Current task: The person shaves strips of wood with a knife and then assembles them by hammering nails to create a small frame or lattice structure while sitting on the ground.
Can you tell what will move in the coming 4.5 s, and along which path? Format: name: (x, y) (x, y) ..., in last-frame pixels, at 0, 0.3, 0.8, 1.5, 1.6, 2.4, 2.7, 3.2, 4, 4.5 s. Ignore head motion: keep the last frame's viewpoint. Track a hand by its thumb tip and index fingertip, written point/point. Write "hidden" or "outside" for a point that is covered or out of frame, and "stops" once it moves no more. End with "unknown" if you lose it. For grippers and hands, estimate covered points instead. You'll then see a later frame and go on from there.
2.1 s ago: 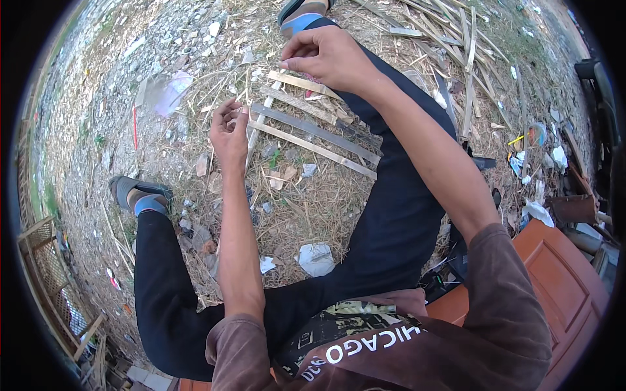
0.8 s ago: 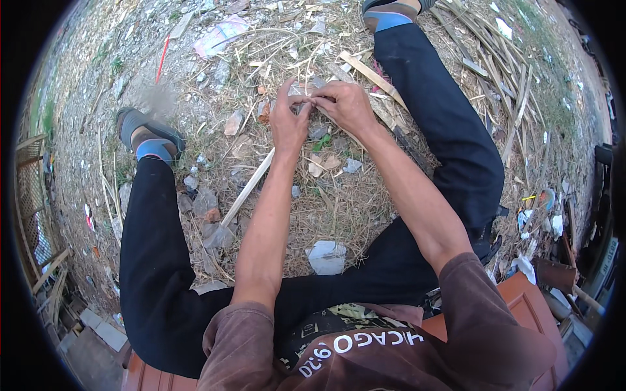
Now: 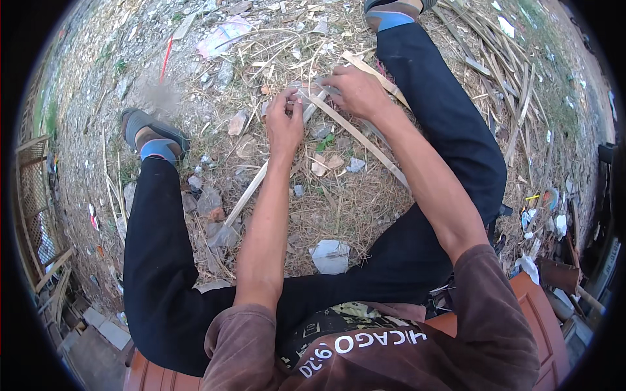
yellow-handled claw hammer: hidden hidden hidden hidden hidden (525, 211) (525, 211) (491, 193) (563, 164) (371, 120)
left hand: (298, 100)/(295, 90) (298, 100)/(294, 89) (297, 101)/(295, 90) (297, 99)/(294, 89) (297, 99)/(294, 89) (320, 91)/(320, 85) (277, 89)/(276, 86) (283, 96)/(283, 94) (301, 99)/(298, 95) (309, 100)/(304, 95)
right hand: (330, 96)/(326, 86) (333, 98)/(327, 91) (330, 91)/(331, 92) (331, 93)/(335, 97) (334, 89)/(337, 92) (364, 116)/(370, 101) (495, 190)/(503, 180) (468, 195)/(477, 181) (527, 170)/(522, 167) (364, 146)/(366, 156)

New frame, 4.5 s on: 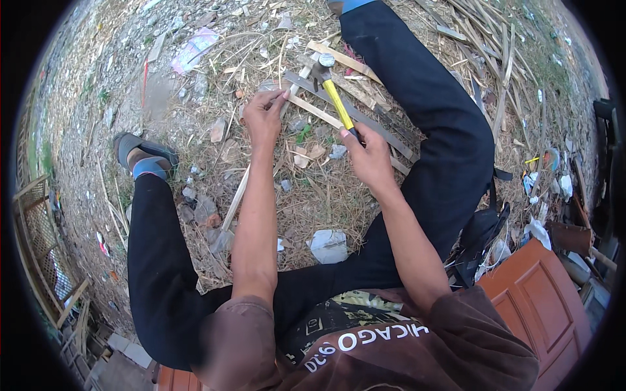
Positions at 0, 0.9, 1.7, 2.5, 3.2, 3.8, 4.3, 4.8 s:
yellow-handled claw hammer: (336, 103) (319, 104) (338, 100) (333, 98) stops
right hand: (344, 131)/(349, 140) (332, 130)/(341, 123) (341, 135)/(353, 126) (344, 129)/(349, 123) (341, 130)/(349, 125) (342, 131)/(347, 122) stops

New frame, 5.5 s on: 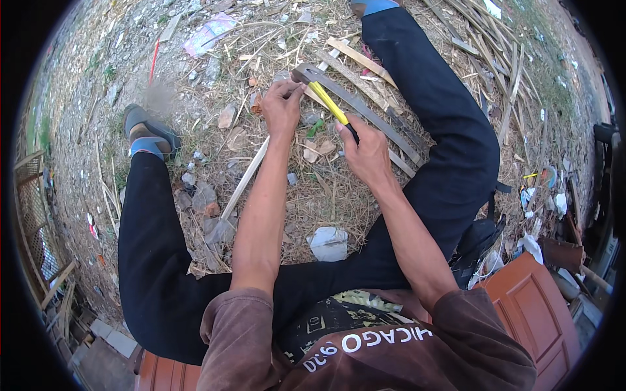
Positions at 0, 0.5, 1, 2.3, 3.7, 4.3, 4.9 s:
yellow-handled claw hammer: (328, 102) (326, 104) (326, 104) (328, 105) (337, 100) (342, 109) (335, 110)
right hand: (341, 127)/(344, 117) (338, 126)/(341, 119) (338, 126)/(341, 120) (337, 127)/(342, 127) (339, 126)/(344, 126) (345, 133)/(349, 139) (339, 134)/(344, 141)

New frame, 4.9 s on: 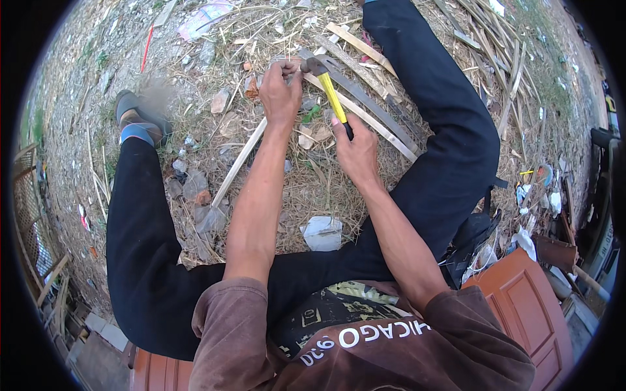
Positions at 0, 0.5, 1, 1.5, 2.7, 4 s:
yellow-handled claw hammer: (333, 97) (341, 94) (347, 84) (335, 83) stops
left hand: (300, 72)/(290, 65) (303, 70)/(293, 69) (313, 79)/(294, 69) (318, 83)/(292, 67) stops
right hand: (336, 121)/(341, 128) (341, 117)/(348, 125) (350, 118)/(361, 116) (348, 115)/(353, 108) (350, 113)/(356, 106) (342, 107)/(346, 98)

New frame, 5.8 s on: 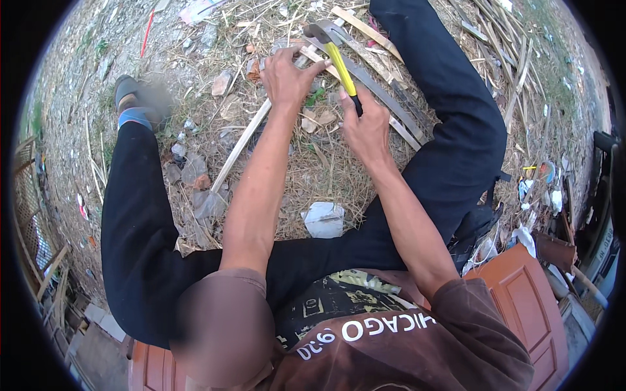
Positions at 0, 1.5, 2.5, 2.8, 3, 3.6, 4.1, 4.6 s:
yellow-handled claw hammer: (340, 67) (343, 67) (329, 70) (352, 42) (343, 53) (339, 56) (345, 61) (381, 50)
wooden slat lattice frame: (358, 73) (358, 73) (358, 73) (358, 73) (358, 73) (358, 73) (353, 69) (348, 64)
left hand: (324, 65)/(297, 48) (328, 66)/(292, 52) (329, 66)/(286, 50) (324, 67)/(286, 51) (320, 67)/(288, 52) (308, 65)/(292, 56) (292, 77)/(277, 73) (289, 69)/(279, 80)
right hand: (342, 95)/(345, 91) (338, 95)/(346, 96) (336, 85)/(346, 89) (349, 72)/(358, 79) (351, 74)/(359, 81) (350, 75)/(359, 80) (352, 81)/(359, 88) (373, 74)/(376, 88)

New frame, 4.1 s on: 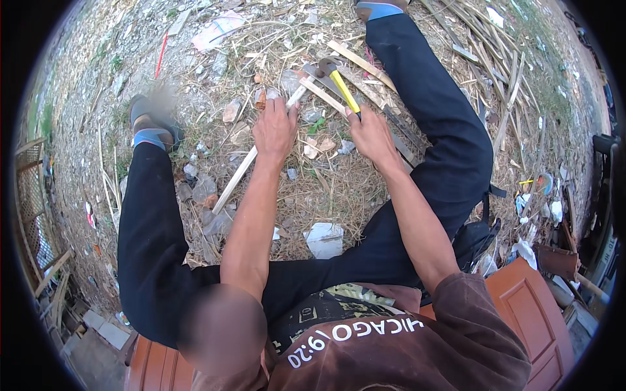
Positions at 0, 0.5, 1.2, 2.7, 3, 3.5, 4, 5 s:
yellow-handled claw hammer: (344, 91) (376, 80) (344, 93) (331, 94) (356, 43) (348, 77) (357, 59) (454, 39)
left hand: (297, 105)/(283, 102) (294, 99)/(285, 108) (289, 109)/(281, 112) stops
right hand: (351, 110)/(357, 116) (369, 103)/(373, 115) (353, 114)/(361, 117) (342, 107)/(351, 115) (359, 70)/(367, 81) (353, 100)/(362, 106) (364, 76)/(373, 81) (429, 56)/(428, 71)

